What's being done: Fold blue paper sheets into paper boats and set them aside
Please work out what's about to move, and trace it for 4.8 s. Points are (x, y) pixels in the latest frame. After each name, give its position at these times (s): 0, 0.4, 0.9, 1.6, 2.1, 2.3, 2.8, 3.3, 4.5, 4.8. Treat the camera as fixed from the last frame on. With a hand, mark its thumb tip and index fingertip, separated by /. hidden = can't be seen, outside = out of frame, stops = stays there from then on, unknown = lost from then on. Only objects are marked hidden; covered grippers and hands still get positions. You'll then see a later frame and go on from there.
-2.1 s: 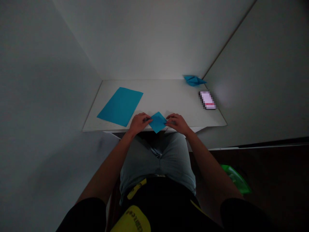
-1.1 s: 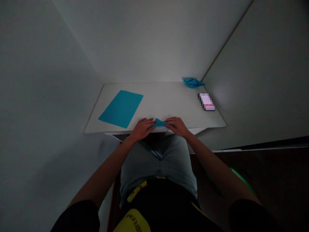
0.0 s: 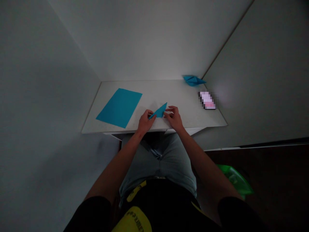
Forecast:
blue folded paper boat: (160, 111) (160, 112) (157, 115) (157, 115) (156, 115) (158, 115) (158, 116) (158, 110) (157, 117) (158, 121)
left hand: (156, 116)/(153, 114) (161, 120)/(157, 118) (160, 121)/(157, 110) (157, 123)/(157, 108) (151, 114)/(155, 110) (153, 115)/(155, 112) (156, 114)/(156, 115) (147, 109)/(145, 113) (141, 108)/(144, 120) (144, 109)/(146, 120)
right hand: (163, 113)/(167, 107) (159, 116)/(160, 110) (159, 118)/(159, 109) (157, 120)/(158, 112) (162, 116)/(160, 112) (164, 114)/(162, 113) (161, 114)/(161, 116) (170, 109)/(171, 111) (166, 120)/(167, 114) (170, 125)/(169, 120)

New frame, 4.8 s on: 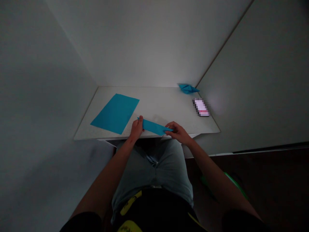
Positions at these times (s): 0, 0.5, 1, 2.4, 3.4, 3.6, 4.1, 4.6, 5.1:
blue folded paper boat: (155, 128) (159, 123) (182, 100) stops
blue paper sheet: (115, 113) (115, 113) (115, 113) (157, 120) (154, 125) (155, 122) (154, 117) stops
left hand: (141, 115)/(142, 126) (138, 114)/(145, 123) (142, 114)/(147, 122) (153, 123)/(152, 118) (140, 135)/(147, 125) (143, 131)/(146, 126) (144, 125)/(141, 120) (146, 130)/(140, 113) (143, 121)/(140, 124)
right hand: (166, 132)/(165, 127) (171, 128)/(170, 127) (184, 110)/(185, 103) (165, 123)/(162, 118) (167, 141)/(162, 126) (166, 133)/(162, 126) (163, 123)/(166, 120) (162, 127)/(171, 111) (166, 125)/(166, 123)

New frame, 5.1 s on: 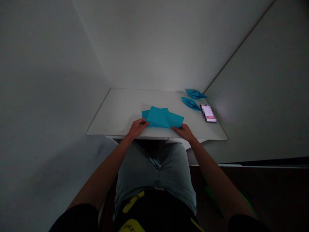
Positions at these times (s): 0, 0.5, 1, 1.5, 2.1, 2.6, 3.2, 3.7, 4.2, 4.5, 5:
blue paper sheet: (162, 118) (158, 123) (162, 123) (161, 124) (160, 125) (160, 121) (161, 124) (162, 124) (162, 127) stops
left hand: (150, 122)/(146, 125) (145, 115)/(143, 117) (149, 121)/(146, 113) (146, 120)/(148, 120) (153, 125)/(151, 117) (155, 129)/(156, 120) (153, 124)/(153, 119) (154, 125)/(149, 113) (154, 126)/(159, 121) (160, 133)/(162, 123) (160, 133)/(163, 123)
right hand: (172, 128)/(172, 126) (172, 125)/(173, 126) (174, 125)/(173, 119) (175, 122)/(173, 121) (170, 124)/(170, 117) (158, 126)/(156, 119) (171, 125)/(175, 115) (171, 125)/(174, 114) (171, 127)/(167, 121) (168, 129)/(164, 123) (162, 133)/(160, 125)

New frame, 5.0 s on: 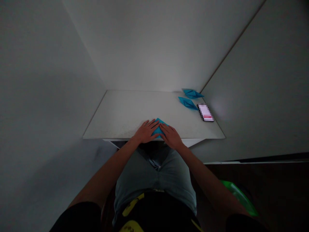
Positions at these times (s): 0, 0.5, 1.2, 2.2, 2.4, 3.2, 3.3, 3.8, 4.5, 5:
blue paper sheet: (159, 128) (160, 128) (157, 125) (157, 127) (157, 128) (157, 128) (157, 128) (156, 131) (158, 129) (158, 136)
left hand: (158, 134)/(161, 124) (158, 128)/(160, 122) (155, 129)/(157, 121) (149, 127)/(151, 126) (149, 126)/(150, 122) (156, 138)/(155, 126) (154, 139)/(153, 126) (145, 137)/(150, 135) (147, 127)/(148, 121) (145, 139)/(150, 135)
right hand: (161, 134)/(158, 126) (161, 134)/(159, 126) (158, 130)/(157, 122) (165, 130)/(162, 126) (167, 127)/(164, 123) (163, 134)/(161, 126) (165, 136)/(164, 125) (169, 137)/(168, 135) (168, 127)/(167, 123) (173, 139)/(167, 133)

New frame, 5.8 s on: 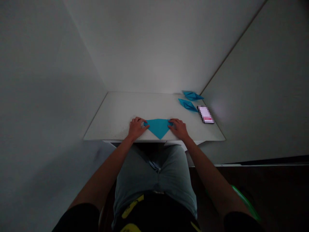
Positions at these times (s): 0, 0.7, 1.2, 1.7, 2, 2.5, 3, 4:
left hand: (148, 126)/(146, 123) (147, 127)/(145, 121) (147, 128)/(148, 122) (146, 128)/(149, 128) (146, 136)/(150, 130) (148, 133)/(149, 132) (148, 127)/(150, 126) (149, 131)/(147, 125)
right hand: (169, 125)/(168, 122) (169, 126)/(169, 122) (168, 128)/(167, 121) (169, 128)/(167, 128) (171, 134)/(166, 129) (171, 132)/(171, 131) (169, 126)/(168, 126) (169, 130)/(168, 126)

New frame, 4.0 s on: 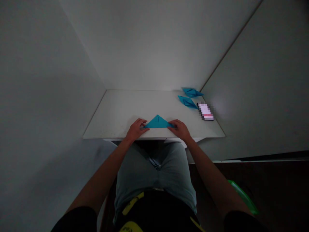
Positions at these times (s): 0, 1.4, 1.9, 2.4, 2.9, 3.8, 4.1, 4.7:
blue paper sheet: (158, 122) (157, 122) (157, 120) (157, 119) (158, 120) (157, 120) (158, 120) (154, 127)
left hand: (148, 128)/(147, 122) (148, 125)/(146, 124) (147, 125)/(145, 120) (146, 123)/(144, 118) (146, 124)/(144, 119) (147, 122)/(147, 120) (150, 125)/(150, 121) (150, 123)/(152, 119)
right hand: (168, 127)/(168, 123) (167, 125)/(168, 121) (165, 126)/(165, 120) (167, 124)/(166, 119) (167, 124)/(166, 119) (166, 126)/(165, 120) (165, 124)/(166, 118) (159, 125)/(157, 116)

